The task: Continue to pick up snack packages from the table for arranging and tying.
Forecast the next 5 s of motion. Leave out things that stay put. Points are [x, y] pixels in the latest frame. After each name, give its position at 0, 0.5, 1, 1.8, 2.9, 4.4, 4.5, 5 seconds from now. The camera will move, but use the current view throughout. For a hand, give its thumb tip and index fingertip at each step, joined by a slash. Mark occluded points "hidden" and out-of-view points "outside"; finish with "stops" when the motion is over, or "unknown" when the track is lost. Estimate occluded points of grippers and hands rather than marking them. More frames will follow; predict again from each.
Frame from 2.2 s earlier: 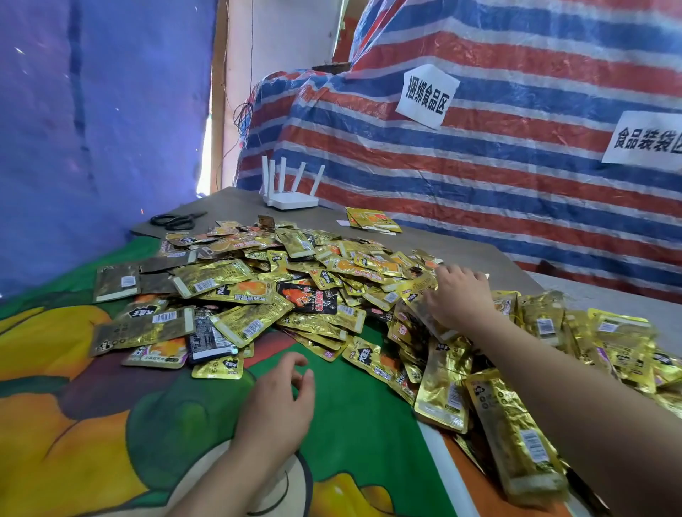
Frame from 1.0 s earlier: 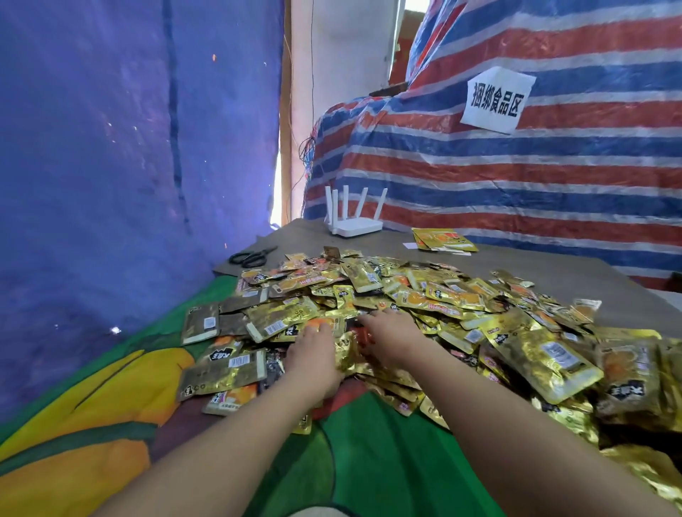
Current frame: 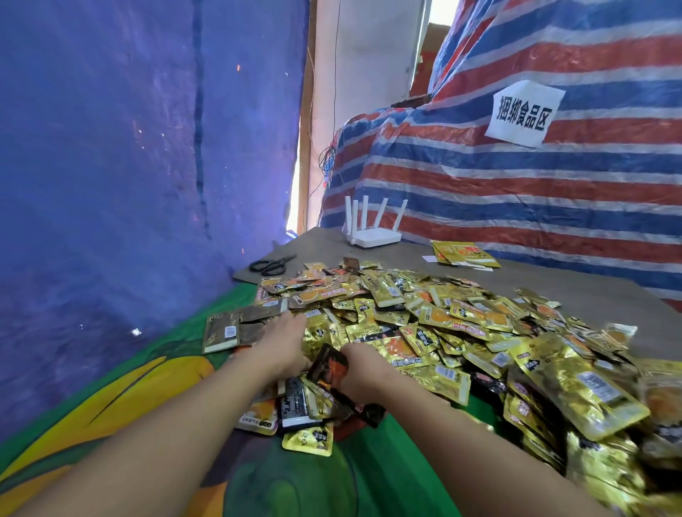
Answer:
stack of gold snack packets: [313, 333] [237, 330] [239, 393] [142, 467] hidden hidden hidden hidden
left hand: [311, 364]/[305, 325] [253, 346]/[249, 335] [253, 409]/[253, 364] [241, 429]/[234, 360] outside outside outside outside
right hand: [340, 376]/[340, 376] [342, 382]/[339, 376] [319, 374]/[324, 375] [358, 418]/[355, 401] outside outside outside outside

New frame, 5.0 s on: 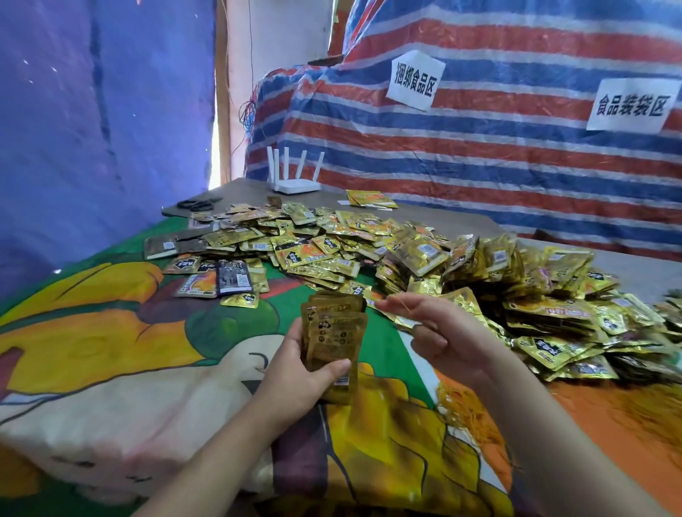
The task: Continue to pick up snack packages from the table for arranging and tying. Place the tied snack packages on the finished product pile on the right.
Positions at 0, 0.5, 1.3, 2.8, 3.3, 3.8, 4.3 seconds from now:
stack of gold snack packets: [334, 341] [338, 352] [324, 340] [447, 221] [441, 247] hidden hidden
left hand: [346, 363]/[330, 327] [343, 361]/[330, 328] [340, 349]/[326, 328] [304, 274]/[307, 276] [308, 278]/[313, 280] [305, 275]/[310, 282] [247, 253]/[227, 249]
right hand: [403, 316]/[386, 307] [307, 348]/[312, 315] [361, 309]/[358, 316] [428, 209]/[455, 216] [423, 243]/[447, 239] [357, 259]/[368, 268] [326, 252]/[339, 257]

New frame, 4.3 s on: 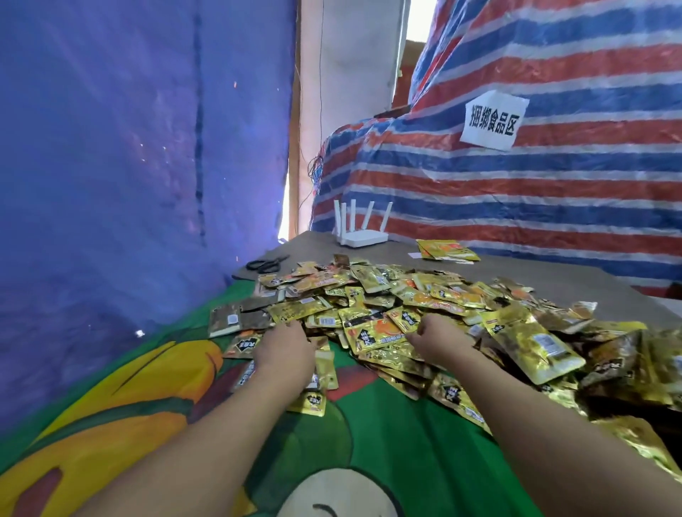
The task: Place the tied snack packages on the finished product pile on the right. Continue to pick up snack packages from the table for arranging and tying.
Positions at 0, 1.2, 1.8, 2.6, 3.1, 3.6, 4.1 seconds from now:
black and gold snack packet stack: [309, 378] [313, 402] [283, 381] [284, 396] [317, 398] [437, 461] [447, 504]
left hand: [312, 337]/[290, 331] [308, 404]/[292, 375] [292, 364]/[276, 358] [276, 394]/[271, 385] [324, 375]/[302, 350] [425, 467]/[412, 420] outside/[438, 481]
right hand: [405, 332]/[422, 339] [370, 359]/[374, 344] [385, 366]/[377, 350] [381, 354]/[389, 346] [413, 378]/[418, 374] [416, 468]/[440, 430] [467, 503]/[447, 488]

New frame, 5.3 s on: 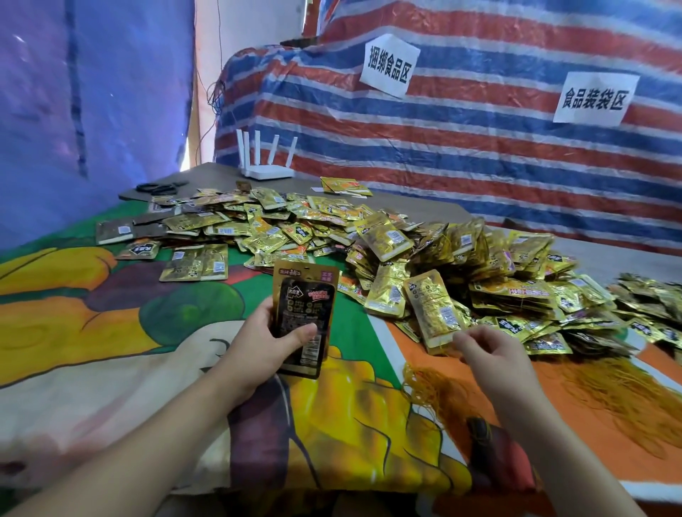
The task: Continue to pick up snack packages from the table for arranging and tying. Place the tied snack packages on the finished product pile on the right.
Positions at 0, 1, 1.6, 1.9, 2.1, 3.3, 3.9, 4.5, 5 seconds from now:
black and gold snack packet stack: [304, 318] [307, 324] [284, 308] [303, 317] [304, 316] [424, 189] [410, 240] [408, 232] [408, 232]
yellow rubber band: [452, 343] hidden hidden [314, 319] [307, 319] hidden hidden hidden hidden
left hand: [314, 328]/[300, 303] [316, 326]/[304, 303] [296, 308]/[282, 294] [312, 323]/[296, 299] [312, 320]/[297, 299] [263, 255]/[262, 252] [266, 262]/[267, 265] [245, 253]/[252, 257] [201, 272]/[168, 256]
right hand: [455, 331]/[452, 345] [276, 305]/[286, 279] [291, 331]/[302, 325] [339, 276]/[330, 288] [335, 293]/[327, 302] [412, 187]/[426, 192] [399, 226]/[422, 228] [288, 272]/[288, 277] [277, 260]/[287, 258]

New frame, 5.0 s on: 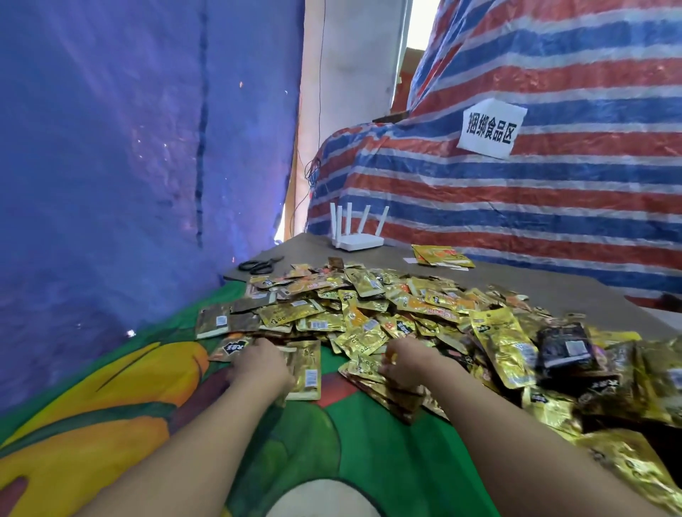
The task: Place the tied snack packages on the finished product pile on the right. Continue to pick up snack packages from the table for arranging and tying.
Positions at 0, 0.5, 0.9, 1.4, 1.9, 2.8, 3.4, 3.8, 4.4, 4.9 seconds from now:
stack of gold snack packets with barcode: [279, 373] [277, 361] [315, 384] [340, 390] [413, 439] [352, 412] [376, 427] [432, 484] [438, 503] outside
left hand: [290, 379]/[258, 356] [274, 376]/[261, 338] [309, 406]/[291, 369] [328, 412]/[330, 389] [394, 444]/[396, 428] [339, 447]/[354, 369] [385, 433]/[365, 385] [417, 515]/[409, 459] outside/[422, 487] outside/[417, 490]
right hand: [377, 367]/[388, 362] [411, 380]/[406, 366] [390, 411]/[406, 396] [418, 438]/[423, 419] [455, 373]/[463, 372] [402, 367]/[411, 343] [408, 392]/[412, 376] [405, 498]/[435, 466] outside/[432, 493] [545, 514]/outside

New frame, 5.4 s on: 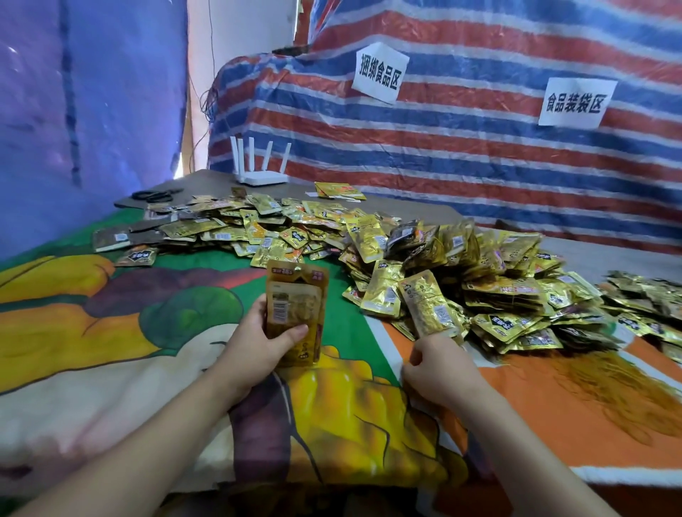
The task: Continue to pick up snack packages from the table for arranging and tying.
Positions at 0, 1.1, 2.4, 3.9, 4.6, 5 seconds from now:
stack of gold snack packets with barcode: [295, 311] [296, 311] [298, 310] [302, 303] [312, 301] [341, 292]
yellow rubber band: hidden [426, 351] [367, 316] [303, 291] hidden hidden
left hand: [304, 329]/[293, 304] [305, 329]/[293, 303] [305, 327]/[292, 305] [308, 319]/[300, 296] [329, 310]/[300, 301] [333, 275]/[314, 281]
right hand: [404, 363]/[418, 373] [426, 336]/[423, 345] [366, 310]/[370, 313] [302, 304]/[306, 286] [314, 291]/[312, 292] [344, 285]/[324, 291]

